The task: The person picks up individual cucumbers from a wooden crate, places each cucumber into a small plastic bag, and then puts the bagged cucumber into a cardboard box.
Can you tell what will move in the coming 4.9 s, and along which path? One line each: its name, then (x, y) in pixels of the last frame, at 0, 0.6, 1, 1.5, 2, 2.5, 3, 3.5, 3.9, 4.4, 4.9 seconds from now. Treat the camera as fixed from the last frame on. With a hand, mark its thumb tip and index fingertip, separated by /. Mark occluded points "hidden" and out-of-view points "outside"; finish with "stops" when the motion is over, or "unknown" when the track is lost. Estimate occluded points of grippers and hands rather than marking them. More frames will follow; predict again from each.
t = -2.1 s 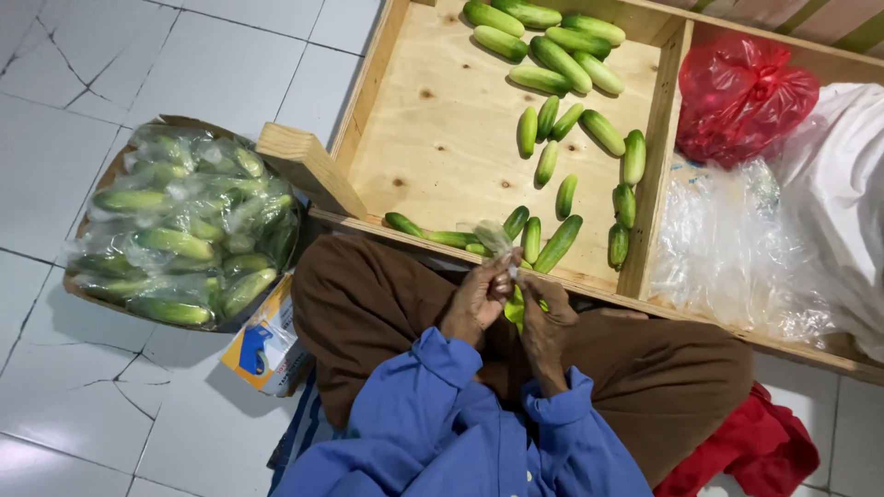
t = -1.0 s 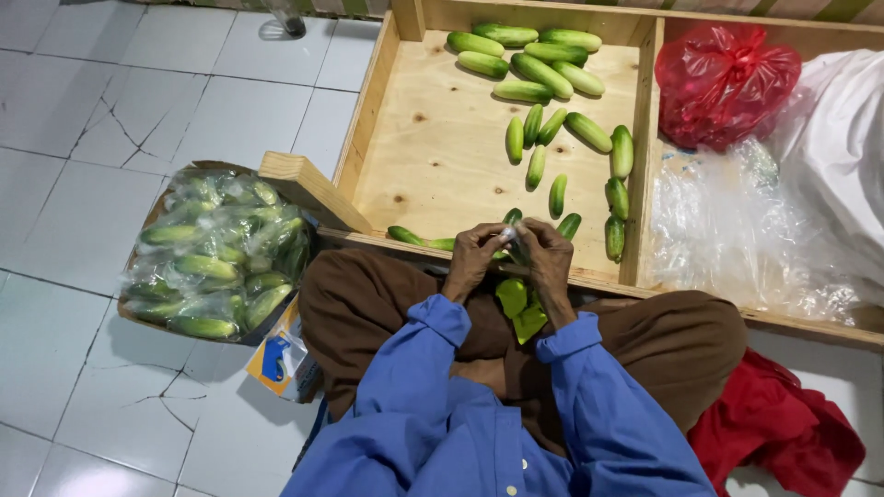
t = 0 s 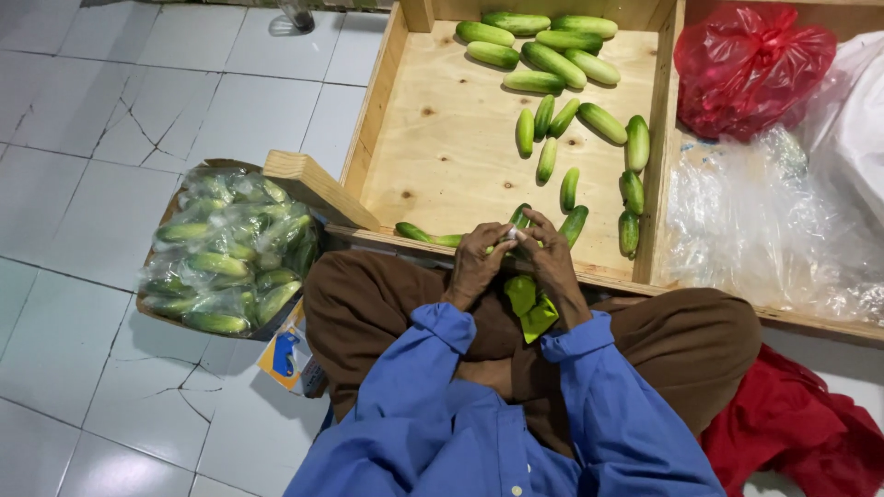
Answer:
cucumber wrapped in clear plastic: (515, 244) (507, 247) (510, 247) (504, 239) (514, 244) (504, 250) (510, 255) (505, 251) (377, 239) (248, 290) (273, 280)
left hand: (516, 241)/(515, 223) (495, 238)/(494, 233) (503, 240)/(504, 238) (505, 230)/(510, 232) (511, 235)/(507, 228) (506, 247)/(504, 238) (505, 250)/(504, 245) (493, 246)/(504, 231) (369, 258)/(372, 255) (263, 304)/(256, 300) (283, 283)/(281, 298)
right hand: (515, 237)/(511, 236) (512, 244)/(512, 234) (512, 233)/(513, 234) (504, 244)/(508, 226) (507, 246)/(512, 234) (509, 250)/(510, 242) (517, 252)/(516, 246) (504, 249)/(504, 235) (451, 243)/(423, 274) (234, 271)/(249, 265) (286, 267)/(278, 253)

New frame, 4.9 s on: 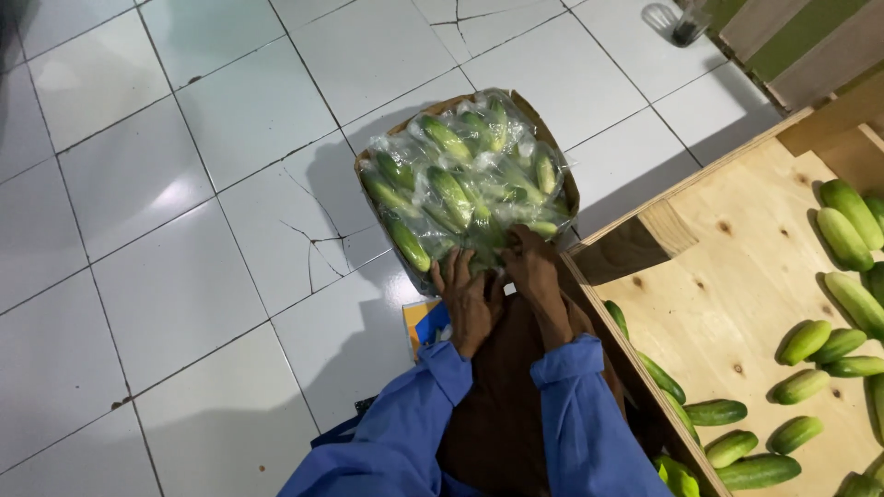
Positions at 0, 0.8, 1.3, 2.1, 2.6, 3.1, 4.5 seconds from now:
small green cucumber: (714, 413) (714, 413) (714, 413) (730, 412) (740, 402) (714, 423) (732, 494)
neon yellow-green cloth: (675, 478) (675, 478) (675, 478) (675, 478) (675, 478) outside outside
left hand: (504, 277)/(486, 282) (480, 269)/(481, 263) (601, 335)/(612, 329) (722, 439)/(748, 422) (756, 423)/(751, 393) (724, 452)/(714, 438) (744, 491)/(753, 492)
right hand: (501, 251)/(506, 233) (515, 256)/(522, 241) (591, 320)/(596, 297) (733, 434)/(723, 404) (732, 418)/(760, 420) (695, 487)/(741, 491) outside

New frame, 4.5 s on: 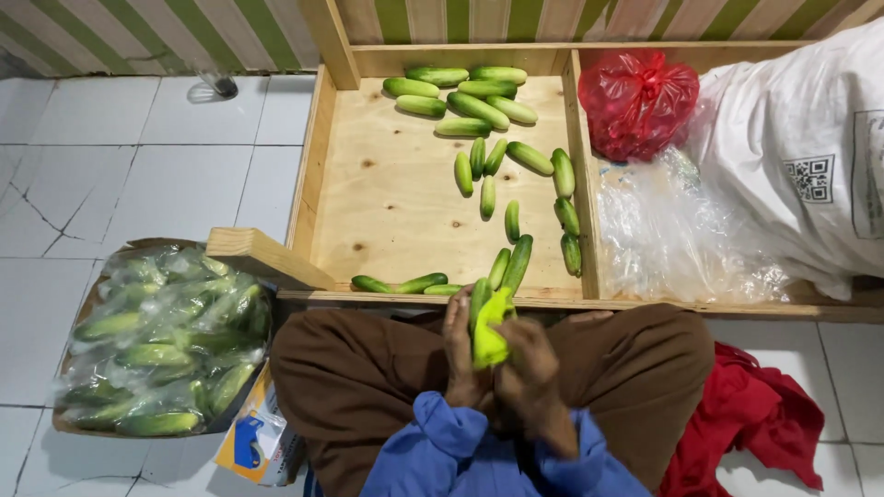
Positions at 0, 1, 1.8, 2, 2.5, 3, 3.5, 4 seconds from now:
small green cucumber: (479, 304) (496, 312) (522, 303) (508, 301) (499, 275) (609, 234) (609, 237) (606, 241)
neon yellow-green cloth: (492, 329) (513, 333) (528, 299) (526, 301) (511, 337) hidden hidden hidden
left hand: (469, 299)/(479, 291) (490, 302)/(494, 290) (513, 304)/(516, 291) (494, 292)/(504, 287) (493, 251)/(500, 260) (627, 216)/(617, 217) (626, 220)/(616, 226) (618, 228)/(615, 231)
right hand: (500, 350)/(497, 327) (528, 355)/(522, 338) (537, 305)/(523, 307) (529, 312)/(519, 300) (533, 335)/(534, 318) (644, 242)/(638, 233) (671, 233)/(675, 218) (676, 229)/(686, 209)

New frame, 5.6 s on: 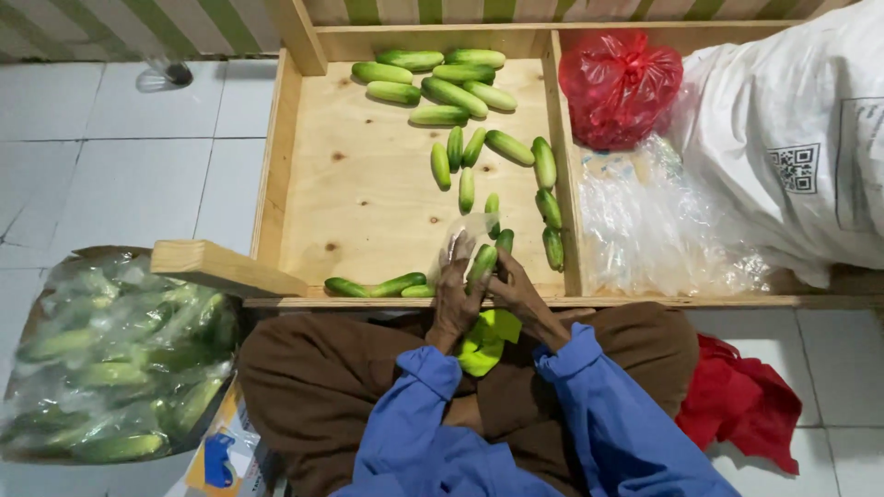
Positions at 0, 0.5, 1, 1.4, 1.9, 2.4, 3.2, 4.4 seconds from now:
small green cucumber: (482, 266) (517, 263) (500, 263) (497, 267) (490, 273) (487, 270) (478, 278) (451, 307)
small clear plastic bag: (464, 243) (445, 258) (452, 248) (447, 245) (449, 231) (440, 236) (450, 251) (449, 297)
left hand: (488, 266)/(479, 240) (486, 298)/(470, 257) (458, 283)/(447, 262) (445, 274)/(447, 274) (445, 255)/(445, 252) (467, 266)/(471, 258) (470, 274)/(481, 268) (451, 329)/(441, 306)
right hand: (482, 275)/(477, 255) (493, 260)/(506, 256) (467, 276)/(484, 262) (467, 285)/(483, 272) (483, 282)/(487, 253) (477, 280)/(500, 247) (482, 276)/(499, 279) (476, 336)/(469, 313)

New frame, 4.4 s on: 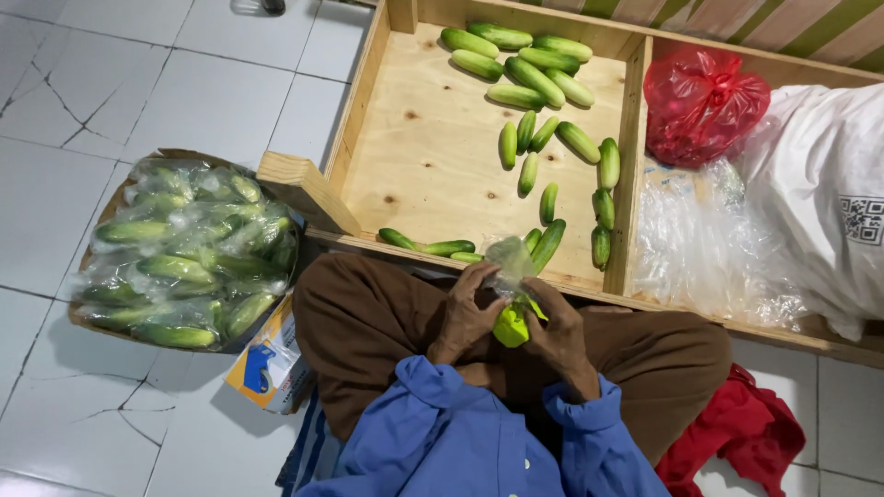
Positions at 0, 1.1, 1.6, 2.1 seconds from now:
small green cucumber: (508, 273) (542, 265) stops
small clear plastic bag: (508, 264) (544, 259) (534, 259) (535, 254)
left hand: (505, 294)/(501, 270) (518, 235)/(522, 250) (522, 246)/(524, 247) (538, 234)/(530, 235)
right hand: (525, 305)/(525, 282) (581, 247)/(578, 235) (572, 250)/(569, 242) (552, 259)/(561, 242)

